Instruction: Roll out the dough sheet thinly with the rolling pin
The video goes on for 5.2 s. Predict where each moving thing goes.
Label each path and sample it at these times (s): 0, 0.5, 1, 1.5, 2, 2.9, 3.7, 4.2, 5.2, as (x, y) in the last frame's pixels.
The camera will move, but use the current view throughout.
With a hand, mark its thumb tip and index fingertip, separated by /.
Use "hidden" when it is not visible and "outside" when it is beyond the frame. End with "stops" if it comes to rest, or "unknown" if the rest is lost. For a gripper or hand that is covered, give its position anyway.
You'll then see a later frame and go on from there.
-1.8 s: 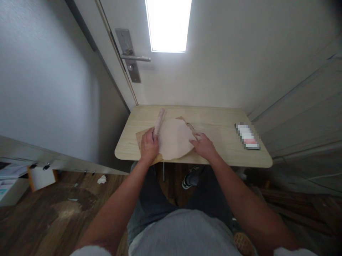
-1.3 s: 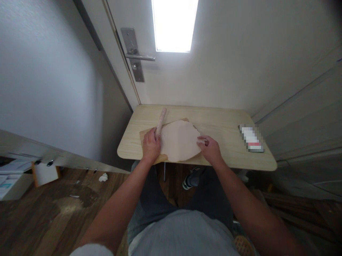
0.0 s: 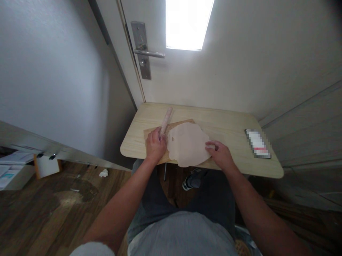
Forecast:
right hand: (207, 148)/(206, 146) (177, 134)/(172, 130) (171, 135)/(168, 137) (173, 137)/(173, 139) (176, 138)/(169, 135) (176, 139)/(175, 140) (174, 136)/(171, 136) (175, 137)/(175, 138) (175, 135)/(172, 137)

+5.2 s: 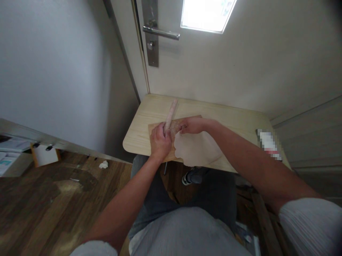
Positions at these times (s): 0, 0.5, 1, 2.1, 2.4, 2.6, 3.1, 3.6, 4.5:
wooden rolling pin: (169, 119) (169, 119) (171, 120) (179, 134) (183, 137) (179, 133) (184, 138) (178, 133) (184, 139)
left hand: (169, 131)/(167, 124) (168, 131)/(167, 124) (169, 132)/(168, 124) (172, 133)/(170, 134) (176, 135)/(173, 126) (173, 130)/(171, 122) (178, 138)/(176, 128) (172, 128)/(171, 121) (179, 136)/(176, 125)
right hand: (182, 132)/(178, 134) (182, 135)/(180, 133) (185, 132)/(184, 127) (188, 124)/(187, 121) (190, 129)/(190, 120) (185, 124)/(186, 116) (190, 131)/(193, 121) (183, 122)/(186, 114) (189, 131)/(193, 120)

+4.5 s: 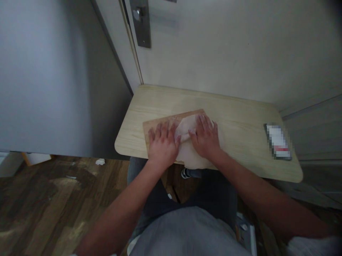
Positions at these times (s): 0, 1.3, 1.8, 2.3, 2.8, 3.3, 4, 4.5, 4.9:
wooden rolling pin: (184, 138) (191, 142) (196, 141) (228, 127) (231, 117) (251, 93) (165, 101) (174, 98) (215, 122)
round dough sheet: (197, 144) (197, 144) (197, 144) (198, 142) (198, 141) (213, 135) (185, 135) (187, 138) (197, 134)
wooden cutting board: (176, 138) (176, 138) (176, 138) (176, 138) (176, 138) (176, 138) (176, 138) (177, 138) (184, 135)
left hand: (179, 136)/(175, 123) (187, 151)/(182, 139) (184, 147)/(181, 135) (188, 122)/(180, 124) (200, 120)/(197, 120) (203, 115)/(199, 115) (174, 146)/(172, 141) (156, 152)/(152, 147) (174, 164)/(164, 150)
right hand: (190, 129)/(194, 115) (195, 147)/(200, 130) (212, 150)/(211, 143) (226, 142)/(226, 141) (222, 140)/(223, 135) (235, 128)/(238, 124) (181, 112)/(174, 108) (188, 112)/(185, 107) (221, 135)/(222, 129)

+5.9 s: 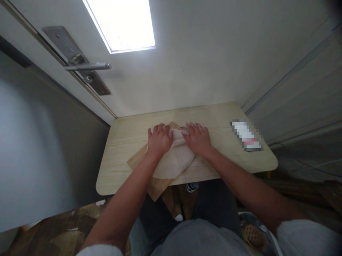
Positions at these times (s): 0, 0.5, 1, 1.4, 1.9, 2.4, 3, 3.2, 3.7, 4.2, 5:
wooden rolling pin: (178, 142) (177, 140) (182, 150) (179, 141) (175, 136) (177, 142) (176, 138) (174, 135) (173, 131) (174, 132) (178, 144)
left hand: (172, 131)/(170, 127) (170, 129)/(167, 128) (175, 146)/(170, 136) (172, 133)/(170, 125) (168, 120)/(165, 121) (169, 136)/(165, 131) (167, 130)/(164, 124) (167, 127)/(165, 121) (165, 118)/(163, 117) (166, 121)/(164, 119) (174, 141)/(167, 131)
right hand: (183, 133)/(186, 124) (183, 130)/(186, 122) (190, 148)/(194, 135) (184, 134)/(188, 126) (180, 124)/(184, 117) (184, 135)/(188, 125) (180, 127)/(184, 120) (179, 124)/(183, 117) (175, 116)/(181, 111) (176, 118)/(182, 113) (183, 140)/(188, 129)

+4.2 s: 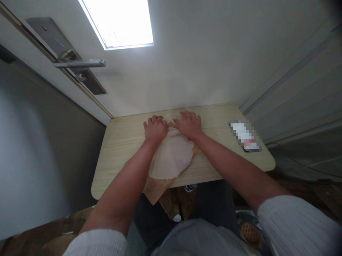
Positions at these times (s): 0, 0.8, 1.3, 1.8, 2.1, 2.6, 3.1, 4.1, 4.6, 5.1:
wooden rolling pin: (173, 133) (177, 146) (174, 135) (172, 131) (174, 135) (180, 152) (177, 144) (178, 143) (178, 143) (176, 136)
left hand: (164, 122)/(163, 119) (173, 143)/(166, 132) (169, 126)/(165, 120) (166, 119)/(164, 116) (169, 127)/(165, 121) (175, 151)/(167, 138) (172, 141)/(166, 131) (171, 142)/(168, 131) (171, 135)/(169, 126) (169, 121)/(168, 119)
right hand: (175, 119)/(181, 113) (182, 142)/(187, 131) (176, 124)/(181, 117) (173, 116)/(180, 112) (176, 125)/(182, 118) (185, 148)/(189, 135) (182, 138)/(185, 127) (181, 134)/(184, 124) (183, 131)/(183, 122) (183, 122)/(184, 115)

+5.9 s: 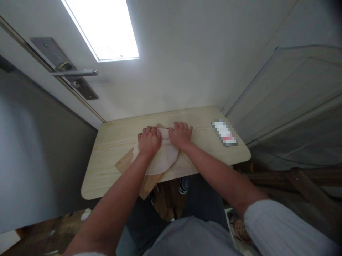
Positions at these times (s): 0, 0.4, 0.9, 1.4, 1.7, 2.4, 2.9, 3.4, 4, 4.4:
wooden rolling pin: (165, 142) (164, 143) (162, 136) (161, 132) (162, 133) (165, 145) (163, 142) (162, 137) (160, 133) (159, 131)
left hand: (159, 131)/(157, 131) (159, 136)/(154, 132) (158, 126)/(154, 124) (156, 118)/(153, 120) (156, 121)/(153, 123) (161, 143)/(155, 135) (159, 137)/(155, 130) (158, 128)/(154, 125) (154, 121)/(151, 122) (151, 118)/(149, 120)
right hand: (171, 129)/(174, 124) (169, 131)/(174, 127) (164, 124)/(169, 122) (162, 117)/(169, 117) (163, 120)/(169, 118) (168, 138)/(170, 129) (166, 134)/(169, 126) (162, 127)/(167, 120) (161, 121)/(165, 119) (160, 119)/(165, 118)

